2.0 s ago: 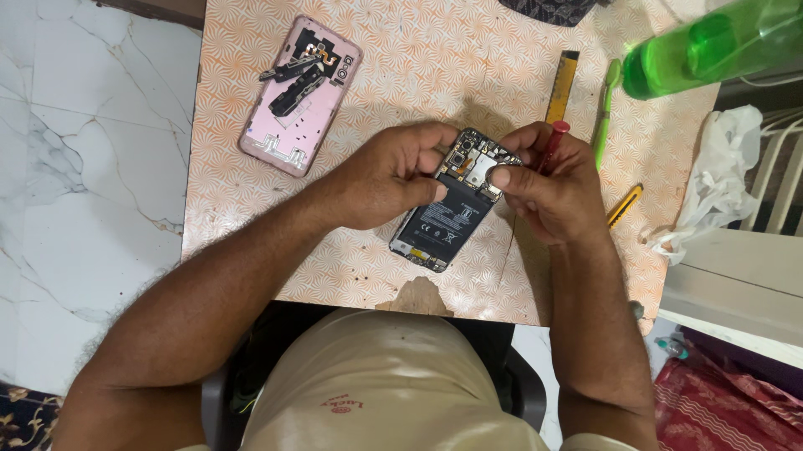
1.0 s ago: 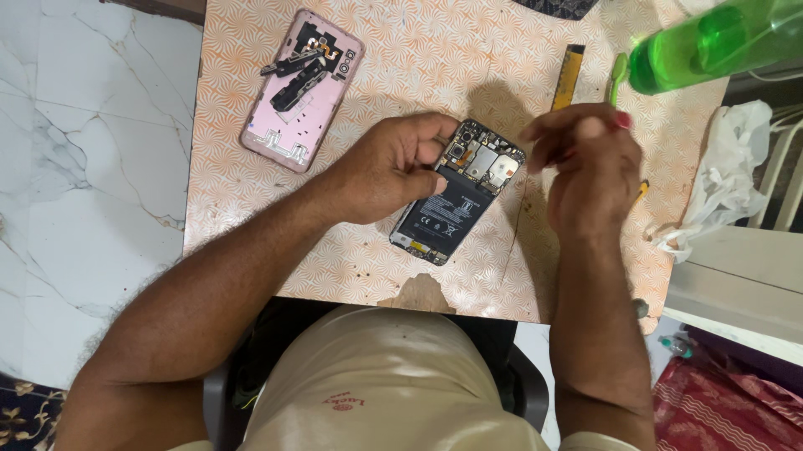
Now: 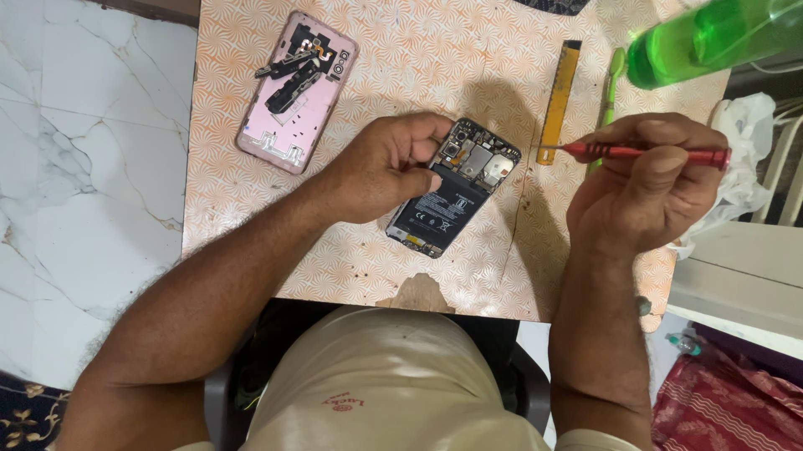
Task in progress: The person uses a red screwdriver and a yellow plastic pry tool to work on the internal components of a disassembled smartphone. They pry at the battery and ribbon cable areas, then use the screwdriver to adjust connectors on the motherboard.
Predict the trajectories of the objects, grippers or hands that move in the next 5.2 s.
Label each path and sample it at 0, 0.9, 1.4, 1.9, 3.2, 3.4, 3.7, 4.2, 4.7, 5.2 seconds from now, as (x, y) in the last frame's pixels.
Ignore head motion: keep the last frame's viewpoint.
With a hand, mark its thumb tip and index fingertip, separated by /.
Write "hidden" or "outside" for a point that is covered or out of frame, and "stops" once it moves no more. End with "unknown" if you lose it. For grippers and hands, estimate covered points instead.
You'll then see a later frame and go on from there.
red precision screwdriver: (634, 152) (601, 156) (594, 161) (572, 164) (576, 162) (574, 162) (577, 163) (563, 166) (530, 168) (528, 171)
left hand: (434, 178)/(467, 148) (435, 178)/(469, 139) (434, 178)/(466, 140) (433, 177)/(468, 140) (433, 173)/(465, 130) (432, 174)/(466, 131) (433, 173)/(465, 132) (436, 179)/(467, 145) stops
right hand: (672, 161)/(657, 138) (624, 154)/(618, 139) (612, 159)/(607, 147) (578, 160)/(578, 151) (580, 163)/(580, 148) (580, 166)/(576, 146) (583, 163)/(580, 148) (568, 160)/(571, 148) (529, 167)/(541, 152) (523, 168)/(537, 157)

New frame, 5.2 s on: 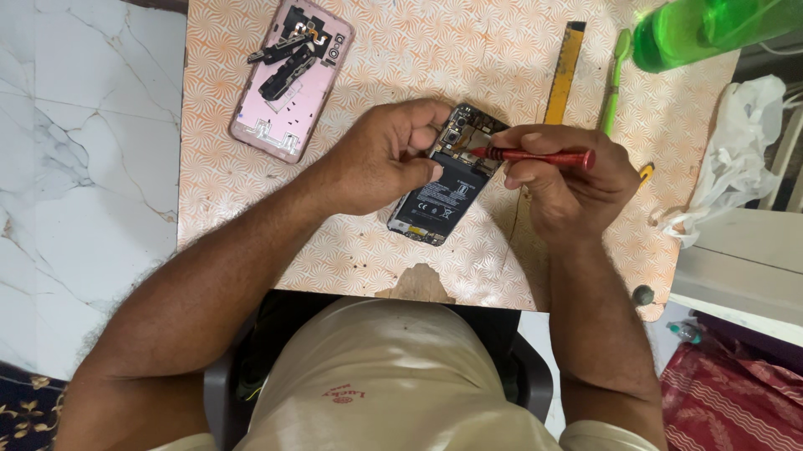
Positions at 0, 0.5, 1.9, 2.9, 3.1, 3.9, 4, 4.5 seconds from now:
red precision screwdriver: (527, 155) (523, 161) (603, 118) (618, 130) stops
right hand: (522, 152)/(535, 141) (520, 169)/(533, 145) (618, 115)/(688, 86) (644, 124)/(708, 88) stops

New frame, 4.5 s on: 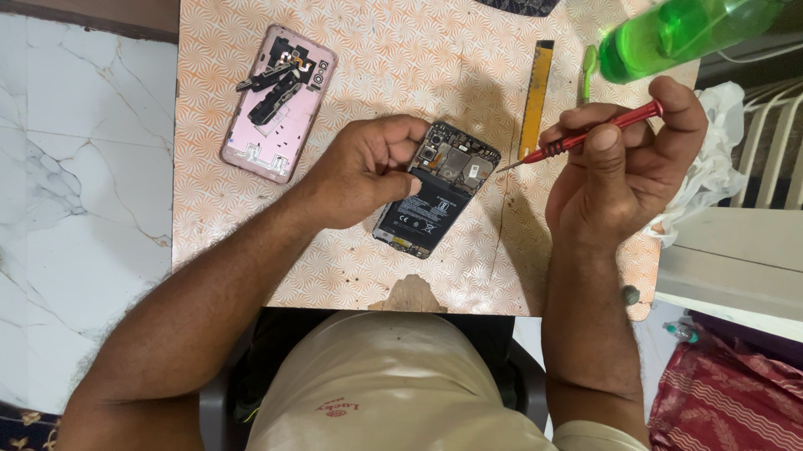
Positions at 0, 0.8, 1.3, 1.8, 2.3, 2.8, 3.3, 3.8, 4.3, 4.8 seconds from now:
red precision screwdriver: (581, 140) (580, 142) (580, 142) (581, 141) (573, 147) (505, 169) (546, 144) (536, 146) (521, 145) (505, 142)
left hand: (413, 184)/(444, 148) (417, 184)/(447, 147) (418, 183)/(447, 152) (419, 181)/(448, 147) (414, 182)/(440, 148) (414, 189)/(443, 161) (420, 187)/(442, 156) (415, 184)/(417, 140) (414, 190)/(410, 139) (410, 181)/(413, 134)
right hand: (608, 134)/(657, 94) (605, 135)/(656, 96) (606, 136)/(655, 96) (606, 135)/(656, 95) (593, 144)/(644, 105) (512, 167)/(562, 154) (565, 141)/(629, 118) (551, 137)/(602, 119) (527, 138)/(574, 113) (511, 138)/(558, 110)

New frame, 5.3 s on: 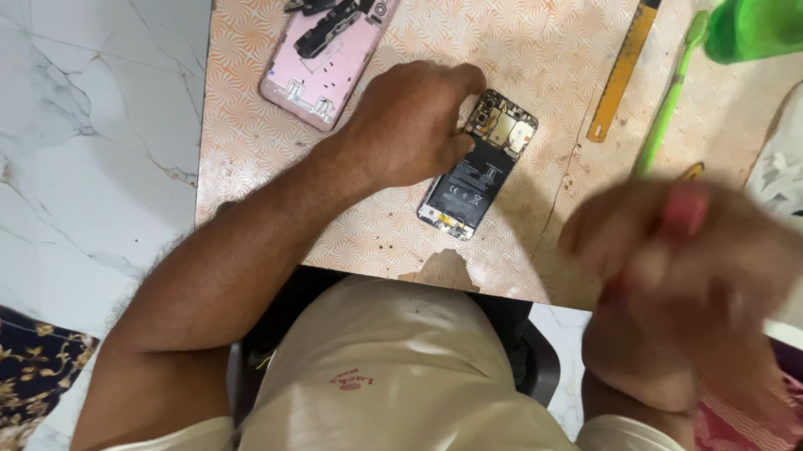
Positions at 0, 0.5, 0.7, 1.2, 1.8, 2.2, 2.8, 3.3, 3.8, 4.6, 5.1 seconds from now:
red precision screwdriver: (671, 225) (434, 443) (460, 443) (566, 157) (559, 103) (543, 107) (543, 103) (544, 100) (533, 102) (520, 94) (527, 99)
right hand: (719, 299)/(633, 272) outside outside (546, 178)/(570, 145) (566, 102)/(625, 93) (550, 112)/(607, 91) (548, 107)/(603, 88) (550, 102)/(602, 85) (523, 113)/(565, 87) (535, 91)/(549, 71) (539, 97)/(553, 74)

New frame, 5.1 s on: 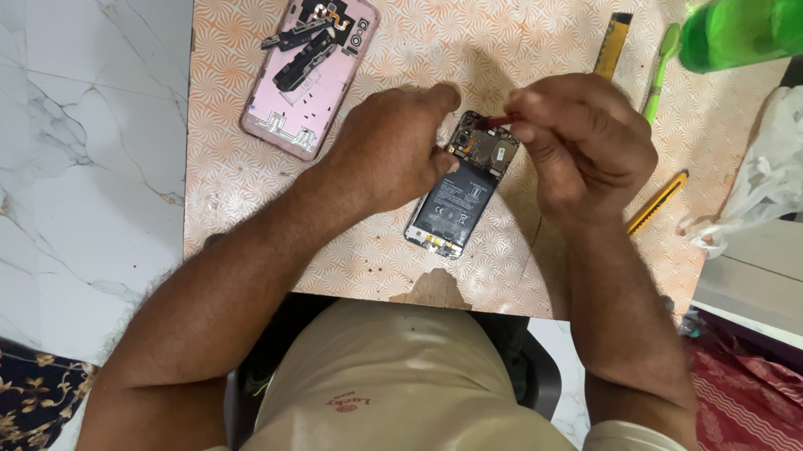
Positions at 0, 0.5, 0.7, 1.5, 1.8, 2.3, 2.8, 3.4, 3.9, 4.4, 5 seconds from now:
left hand: (452, 167)/(450, 112) (436, 184)/(453, 116) (442, 183)/(455, 125) (443, 182)/(456, 96) (439, 178)/(443, 125) (434, 180)/(456, 45) (435, 182)/(457, 85) (443, 181)/(458, 100) (441, 181)/(455, 101) (437, 179)/(454, 104) (432, 172)/(453, 105)
right hand: (513, 119)/(525, 97) (512, 119)/(529, 100) (510, 125)/(525, 107) (513, 122)/(525, 101) (513, 121)/(527, 100) (506, 128)/(524, 104) (517, 123)/(528, 105) (512, 127)/(525, 106) (511, 126)/(523, 108) (511, 132)/(521, 113) (504, 133)/(521, 107)

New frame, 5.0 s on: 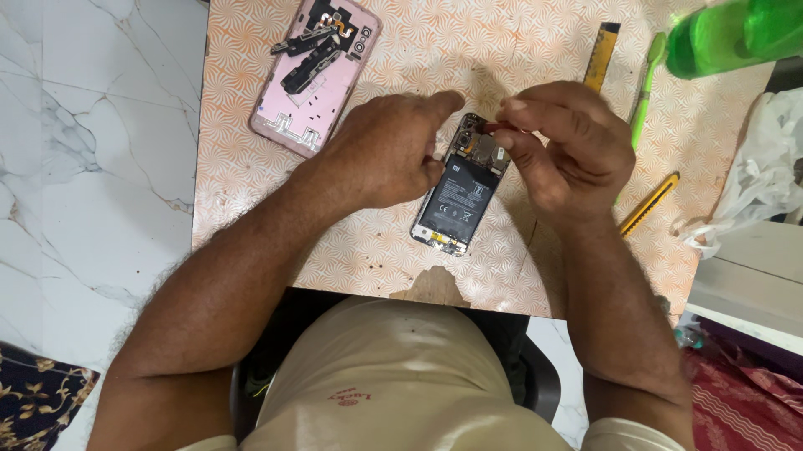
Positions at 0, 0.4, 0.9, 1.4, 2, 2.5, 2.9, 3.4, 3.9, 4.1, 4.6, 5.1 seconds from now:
opened smartphone with exposed battery: (462, 183) (462, 184) (465, 184) (465, 184) (464, 186) (464, 186) (464, 186) (471, 194) (468, 187) (476, 189) (494, 185) (485, 186)
red precision screwdriver: (501, 125) (513, 115) (516, 110) (524, 115) (557, 102) (559, 103) (628, 130) (549, 155) (528, 163) (551, 157) (629, 187) (587, 212)
left hand: (431, 169)/(451, 105) (431, 168)/(451, 104) (431, 168)/(452, 104) (448, 160)/(455, 121) (381, 160)/(384, 172) (377, 172)/(382, 168) (450, 160)/(451, 122) (480, 253)/(445, 173) (458, 263)/(455, 161) (457, 270)/(457, 160) (494, 217)/(506, 183) (482, 211)/(490, 185)
right hand: (499, 127)/(514, 101) (509, 121)/(527, 89) (520, 115)/(545, 77) (535, 114)/(566, 74) (567, 96)/(613, 61) (576, 99)/(616, 60) (643, 128)/(687, 91) (519, 163)/(527, 143) (494, 176)/(517, 162) (496, 172)/(524, 156) (542, 182)/(577, 152) (524, 192)/(557, 166)

